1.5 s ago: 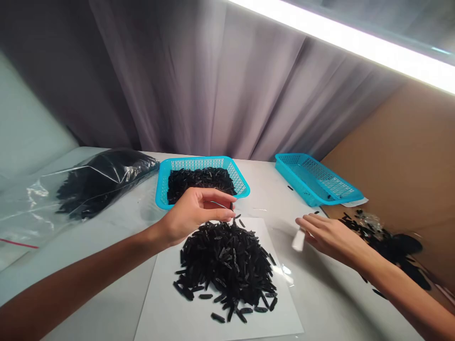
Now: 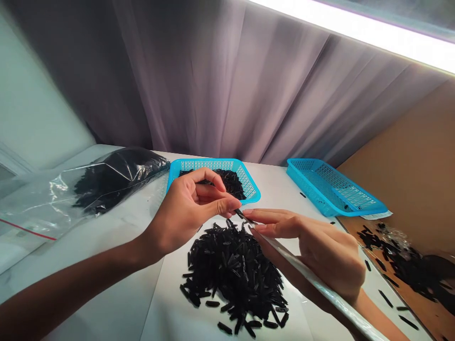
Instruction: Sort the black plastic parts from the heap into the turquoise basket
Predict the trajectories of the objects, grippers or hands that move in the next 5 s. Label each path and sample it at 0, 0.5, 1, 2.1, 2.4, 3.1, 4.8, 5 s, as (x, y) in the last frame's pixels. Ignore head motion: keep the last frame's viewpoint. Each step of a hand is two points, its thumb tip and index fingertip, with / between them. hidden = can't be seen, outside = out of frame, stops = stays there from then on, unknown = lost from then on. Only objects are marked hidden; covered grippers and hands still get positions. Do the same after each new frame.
white craft knife: (311, 278) (283, 280) (315, 269) (348, 266) (308, 263) (252, 276) hidden hidden
small black plastic part: (238, 212) (241, 213) (248, 219) (248, 211) (217, 178) hidden hidden hidden
left hand: (245, 205)/(220, 192) (248, 204)/(223, 198) (250, 213)/(229, 198) (245, 215)/(236, 192) (212, 181)/(216, 179) (223, 252)/(228, 248) unknown
right hand: (260, 231)/(258, 238) (261, 239)/(254, 253) (273, 212)/(274, 228) (257, 214)/(254, 219) (256, 207)/(254, 218) (233, 267)/(228, 241) unknown

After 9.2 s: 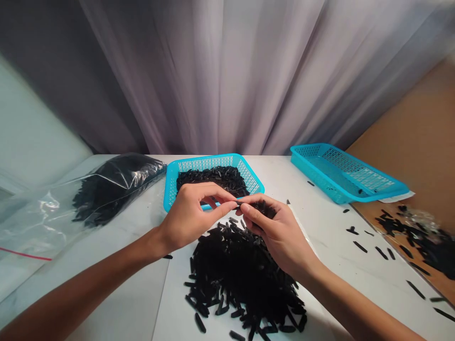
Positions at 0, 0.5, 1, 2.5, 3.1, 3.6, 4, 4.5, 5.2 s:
left hand: (237, 203)/(238, 205) (236, 201)/(237, 199) (237, 199)/(236, 200) (230, 195)/(227, 205) (220, 185)/(218, 194) (236, 206)/(241, 210) (235, 203)/(239, 203) (235, 205)/(239, 208) (238, 210)/(242, 211)

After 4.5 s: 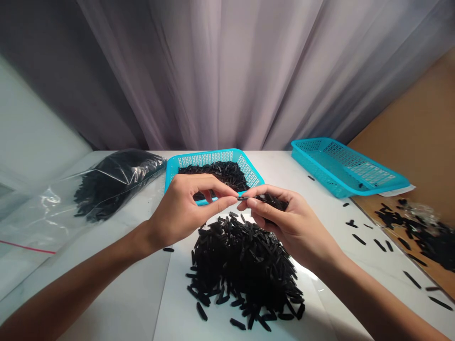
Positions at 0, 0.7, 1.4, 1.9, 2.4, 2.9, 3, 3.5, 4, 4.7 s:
handful of black plastic parts: (272, 204) (273, 204) (274, 206) outside (362, 161) (273, 206) (273, 207) (283, 205) (288, 209) outside
small black plastic part: (242, 198) (244, 200) (241, 200) outside hidden hidden hidden hidden hidden hidden
small black plastic part: hidden hidden hidden hidden hidden hidden hidden (244, 198) (245, 202) outside
left hand: (235, 198)/(239, 201) (238, 203)/(242, 204) (237, 199)/(238, 205) (242, 196)/(239, 202) (246, 205)/(244, 204) (237, 202)/(245, 205) (237, 203)/(246, 209) (231, 198)/(236, 203) (232, 202)/(239, 204) (226, 193)/(234, 201)
right hand: (247, 197)/(244, 200) (246, 200)/(243, 202) (244, 205)/(239, 203) outside (365, 124)/(351, 134) (248, 192)/(230, 198) (247, 191)/(228, 195) (250, 197)/(248, 213) (250, 204)/(241, 205) (385, 138)/(350, 140)

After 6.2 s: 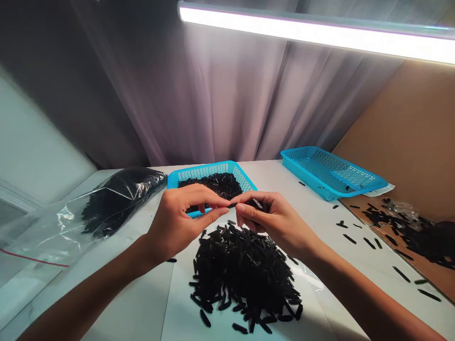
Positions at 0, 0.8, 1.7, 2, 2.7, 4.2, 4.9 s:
handful of black plastic parts: (257, 207) (266, 209) (291, 197) (414, 173) (247, 210) (260, 209) (258, 209)
small black plastic part: (232, 205) (233, 207) (419, 168) outside hidden hidden hidden
small black plastic part: hidden hidden hidden hidden hidden (230, 207) (222, 199)
left hand: (228, 209)/(232, 207) (227, 206)/(230, 209) (230, 210)/(229, 204) (229, 205)/(228, 202) (232, 212)/(237, 206) (227, 209)/(227, 207) (216, 194)/(215, 196)
right hand: (234, 206)/(228, 207) (237, 206)/(229, 206) (273, 174)/(272, 178) (450, 149)/outside (223, 222)/(226, 228) (234, 208)/(231, 209) (233, 209)/(229, 205)

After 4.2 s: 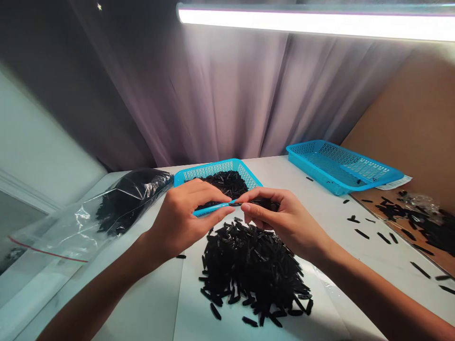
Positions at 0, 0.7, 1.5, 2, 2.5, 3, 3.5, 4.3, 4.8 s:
handful of black plastic parts: (265, 205) (264, 205) (262, 210) (266, 209) (266, 209) (257, 224) (269, 210) (272, 209) (253, 229)
small black plastic part: (235, 204) (227, 196) hidden hidden hidden hidden hidden hidden hidden
left hand: (233, 206)/(233, 203) (221, 191)/(220, 193) (232, 202)/(233, 209) (232, 201)/(232, 208) (230, 194)/(228, 205) (246, 220)/(247, 218) (234, 205)/(232, 206) (229, 195)/(226, 194) (248, 229)/(250, 224)
right hand: (240, 204)/(236, 205) (239, 205)/(234, 201) (235, 211)/(235, 205) (239, 207)/(240, 209) (240, 208)/(238, 207) (233, 222)/(234, 207) (240, 206)/(238, 204) (243, 205)/(242, 198) (240, 233)/(231, 197)

